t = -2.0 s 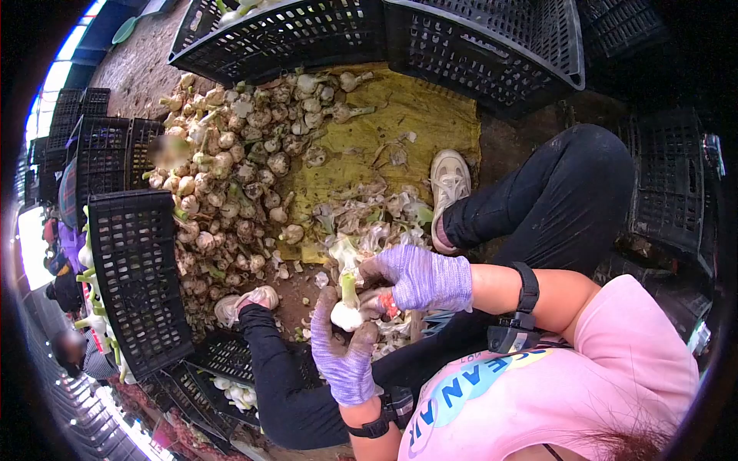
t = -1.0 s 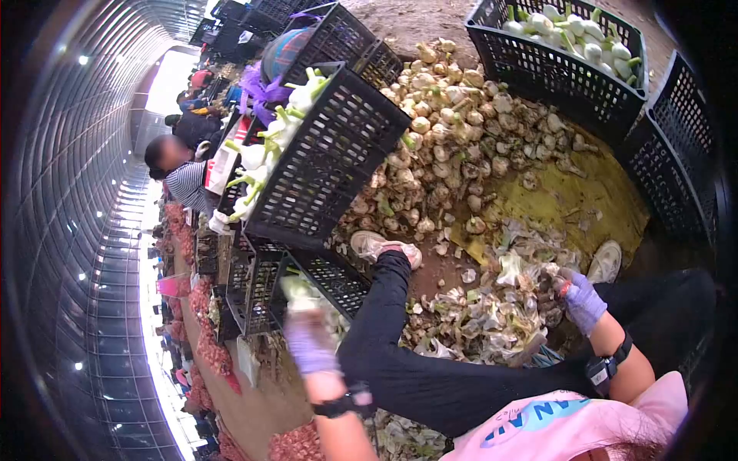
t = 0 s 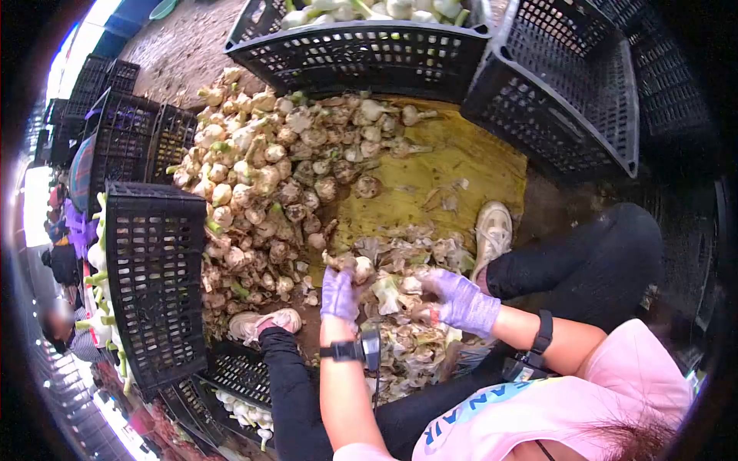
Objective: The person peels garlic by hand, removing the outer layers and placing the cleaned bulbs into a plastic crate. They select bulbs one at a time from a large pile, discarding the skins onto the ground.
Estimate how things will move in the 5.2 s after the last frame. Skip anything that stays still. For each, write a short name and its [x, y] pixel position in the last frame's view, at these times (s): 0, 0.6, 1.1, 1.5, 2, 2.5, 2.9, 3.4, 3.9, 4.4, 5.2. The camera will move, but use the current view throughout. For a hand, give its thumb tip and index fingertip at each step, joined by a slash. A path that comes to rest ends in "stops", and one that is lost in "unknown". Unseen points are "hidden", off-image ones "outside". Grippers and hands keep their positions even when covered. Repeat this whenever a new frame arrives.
garlic bulb with green stem: [359, 269] [417, 364] [416, 364] [421, 366] [418, 365] [420, 365] [425, 354] [414, 351] [402, 385] [398, 348] hidden
left hand: [356, 265]/[351, 254] [446, 381]/[399, 338] [380, 352]/[424, 344] [385, 364]/[403, 342] [447, 372]/[399, 338] [453, 373]/[408, 345] [419, 370]/[403, 338] [408, 362]/[393, 350] [386, 401]/[375, 381] [376, 363]/[388, 338] [286, 314]/[269, 299]
right hand: [417, 316]/[412, 284] [432, 357]/[444, 334] [442, 358]/[426, 349] [446, 344]/[440, 353] [438, 338]/[420, 329] [438, 359]/[434, 338] [444, 346]/[434, 330] [441, 344]/[429, 334] [444, 354]/[428, 315] [438, 357]/[429, 331] [423, 314]/[425, 310]

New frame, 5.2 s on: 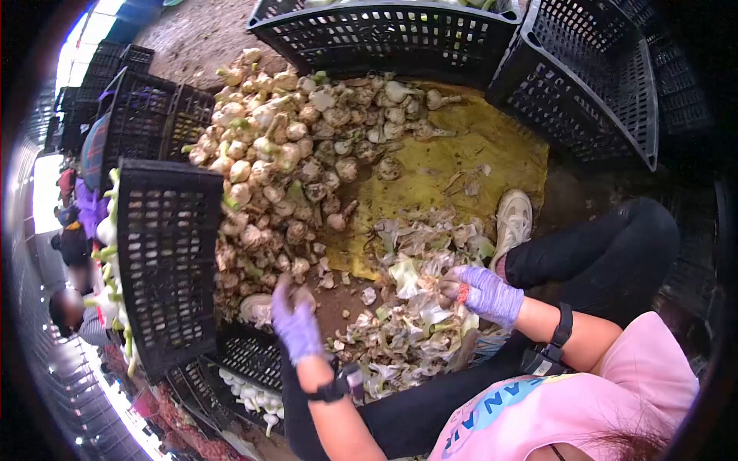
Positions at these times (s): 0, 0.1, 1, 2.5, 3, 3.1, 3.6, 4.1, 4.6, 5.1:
garlic bulb with thin stem: [337, 221] [337, 221] [425, 322] [400, 335] [418, 320] [418, 314] [344, 341] hidden hidden hidden
small garlic bulb with short stem: [300, 266] [300, 266] [300, 266] [300, 266] [300, 266] [300, 266] [300, 266] [300, 266] [330, 256] [451, 342]
left hand: [303, 293]/[286, 278] [334, 251]/[320, 235] [456, 341]/[434, 319] [430, 365]/[422, 357] [415, 335]/[419, 310] [407, 328]/[412, 306] [356, 357]/[341, 344] [293, 287]/[279, 281] [347, 256]/[343, 256] [457, 355]/[443, 334]
right hand: [446, 296]/[448, 293] [450, 283]/[446, 287] [454, 327]/[449, 310] [531, 239]/[512, 243] [466, 341]/[449, 313] [501, 312]/[484, 300] [467, 288]/[463, 278] [437, 295]/[428, 289] [445, 279]/[435, 269] [468, 334]/[457, 327]

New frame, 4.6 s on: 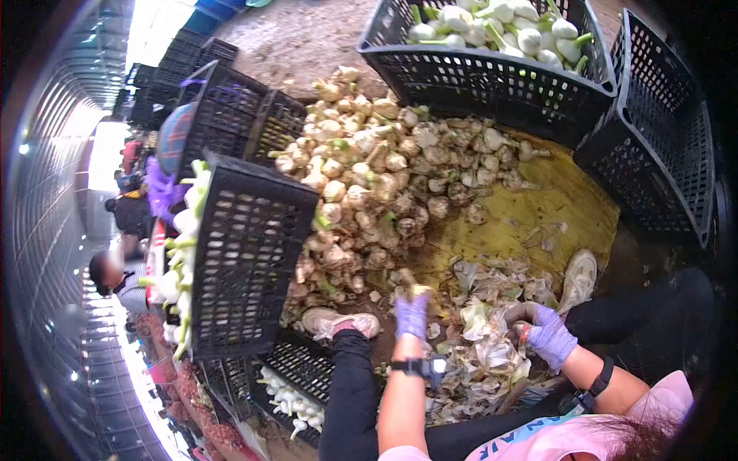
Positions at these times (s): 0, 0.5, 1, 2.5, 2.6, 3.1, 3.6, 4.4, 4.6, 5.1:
small garlic bulb with short stem: [409, 288] [523, 395] [514, 406] [508, 373] [493, 347] hidden hidden hidden hidden hidden
large garlic bulb with thick green stem: hidden hidden hidden hidden hidden hidden [520, 300] [514, 393] [514, 406] [526, 389]
left hand: [426, 292]/[421, 290] [516, 400]/[515, 382] [483, 388]/[510, 376] [492, 383]/[483, 362] [479, 360]/[469, 341] [384, 176]/[355, 162] [509, 302]/[511, 274] [530, 410]/[504, 379] [499, 419]/[516, 375] [511, 406]/[521, 359]
right hand: [516, 330]/[509, 319] [531, 384]/[525, 376] [538, 402]/[528, 385] [577, 362]/[573, 347] [571, 342]/[570, 328] [536, 326]/[530, 305] [536, 330]/[535, 289] [527, 386]/[528, 371] [540, 400]/[528, 378] [564, 357]/[552, 356]

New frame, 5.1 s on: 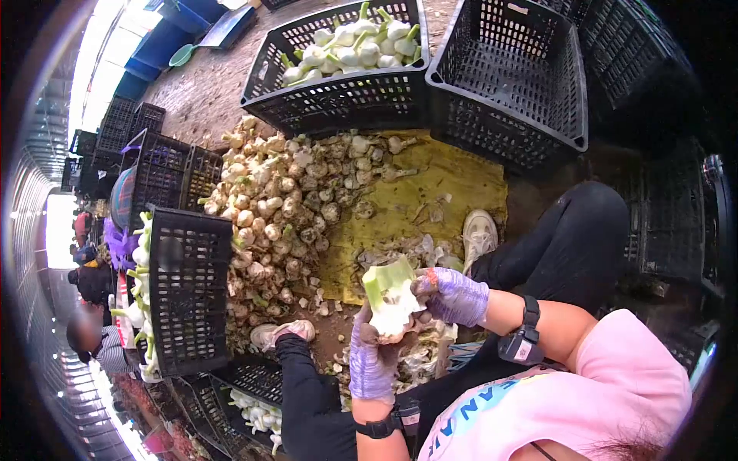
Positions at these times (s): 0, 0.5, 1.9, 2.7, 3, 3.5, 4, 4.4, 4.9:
large garlic bulb with thick green stem: [391, 322] [382, 323] [389, 331] [394, 327] [395, 331] [392, 331] [381, 311] [352, 325] [380, 317]
left hand: [363, 330]/[385, 300] [384, 340]/[364, 303] [399, 363]/[371, 322] [420, 343]/[379, 309] [422, 345]/[376, 309] [401, 334]/[376, 311] [383, 340]/[375, 336] [335, 345]/[327, 338] [361, 332]/[360, 328]
right hand: [420, 287]/[412, 291] [419, 253]/[409, 246] [410, 279]/[402, 259] [395, 325]/[385, 291] [403, 324]/[421, 310] [412, 314]/[403, 312] [419, 268]/[398, 268] [461, 236]/[440, 192] [404, 339]/[395, 296]

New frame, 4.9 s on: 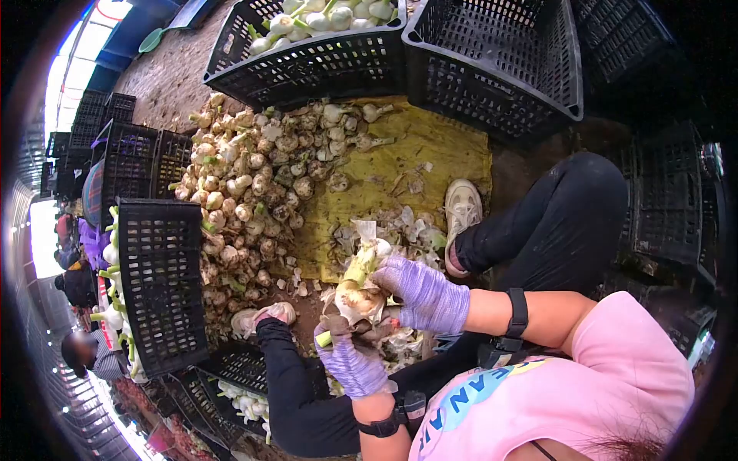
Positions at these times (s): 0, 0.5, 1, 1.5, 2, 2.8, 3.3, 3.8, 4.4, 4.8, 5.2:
large garlic bulb with thick green stem: [357, 303] [369, 313] [371, 334] [319, 331] [328, 272] hidden hidden hidden hidden hidden hidden
garlic bulb with slender green stem: hidden hidden hidden hidden hidden [268, 112] [336, 259] [363, 323] [367, 307] [358, 309] [357, 311]
left hand: [337, 321]/[337, 315] [343, 322]/[340, 326] [361, 345]/[347, 343] [282, 346]/[288, 315] [309, 286]/[300, 283] [285, 131]/[270, 119] [352, 276]/[314, 243] [390, 338]/[336, 304] [326, 301]/[354, 287] [347, 314]/[339, 285] [348, 312]/[343, 288]
right hand: [386, 326]/[372, 278] [389, 274]/[388, 263] [385, 236]/[383, 228] [384, 315]/[368, 272] [369, 310]/[361, 288] [369, 246]/[376, 238] [370, 270]/[366, 237] [372, 314]/[373, 304] [389, 298]/[376, 285] [383, 310]/[382, 298] [388, 274]/[376, 282]

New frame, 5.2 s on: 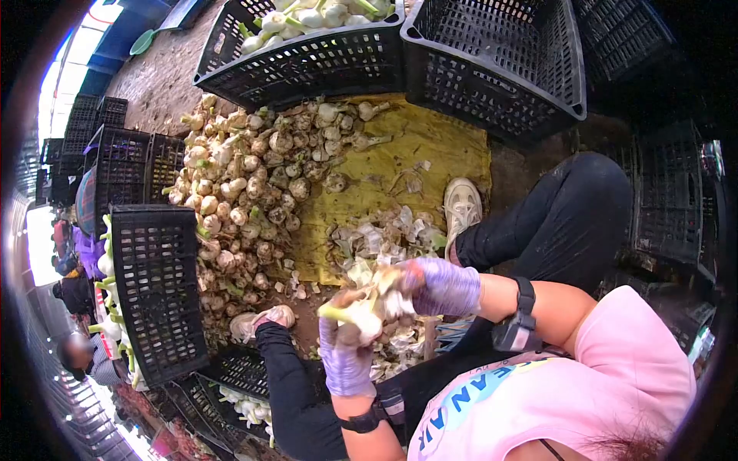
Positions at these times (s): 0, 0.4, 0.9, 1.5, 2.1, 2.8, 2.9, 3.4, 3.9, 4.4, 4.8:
garlic bulb with slender green stem: [360, 320] [346, 303] [365, 297] [378, 334] [353, 336] [376, 333] [379, 337] [367, 338] [330, 290] outside hidden
left hand: [351, 323]/[344, 296] [345, 316]/[332, 297] [377, 308]/[360, 298] [368, 347]/[357, 339] [345, 329]/[330, 307] [348, 334]/[324, 311] [356, 335]/[335, 311] [346, 327]/[326, 294] [308, 304]/[287, 283] [215, 135]/[203, 127] [266, 202]/[262, 179]
right hand: [390, 281]/[378, 289] [388, 275]/[375, 244] [385, 297]/[384, 279] [397, 262]/[401, 256] [380, 314]/[371, 297] [375, 323]/[375, 305] [378, 326]/[376, 302] [396, 343]/[372, 314] [389, 333]/[380, 325] [386, 267]/[375, 254] [382, 264]/[367, 245]

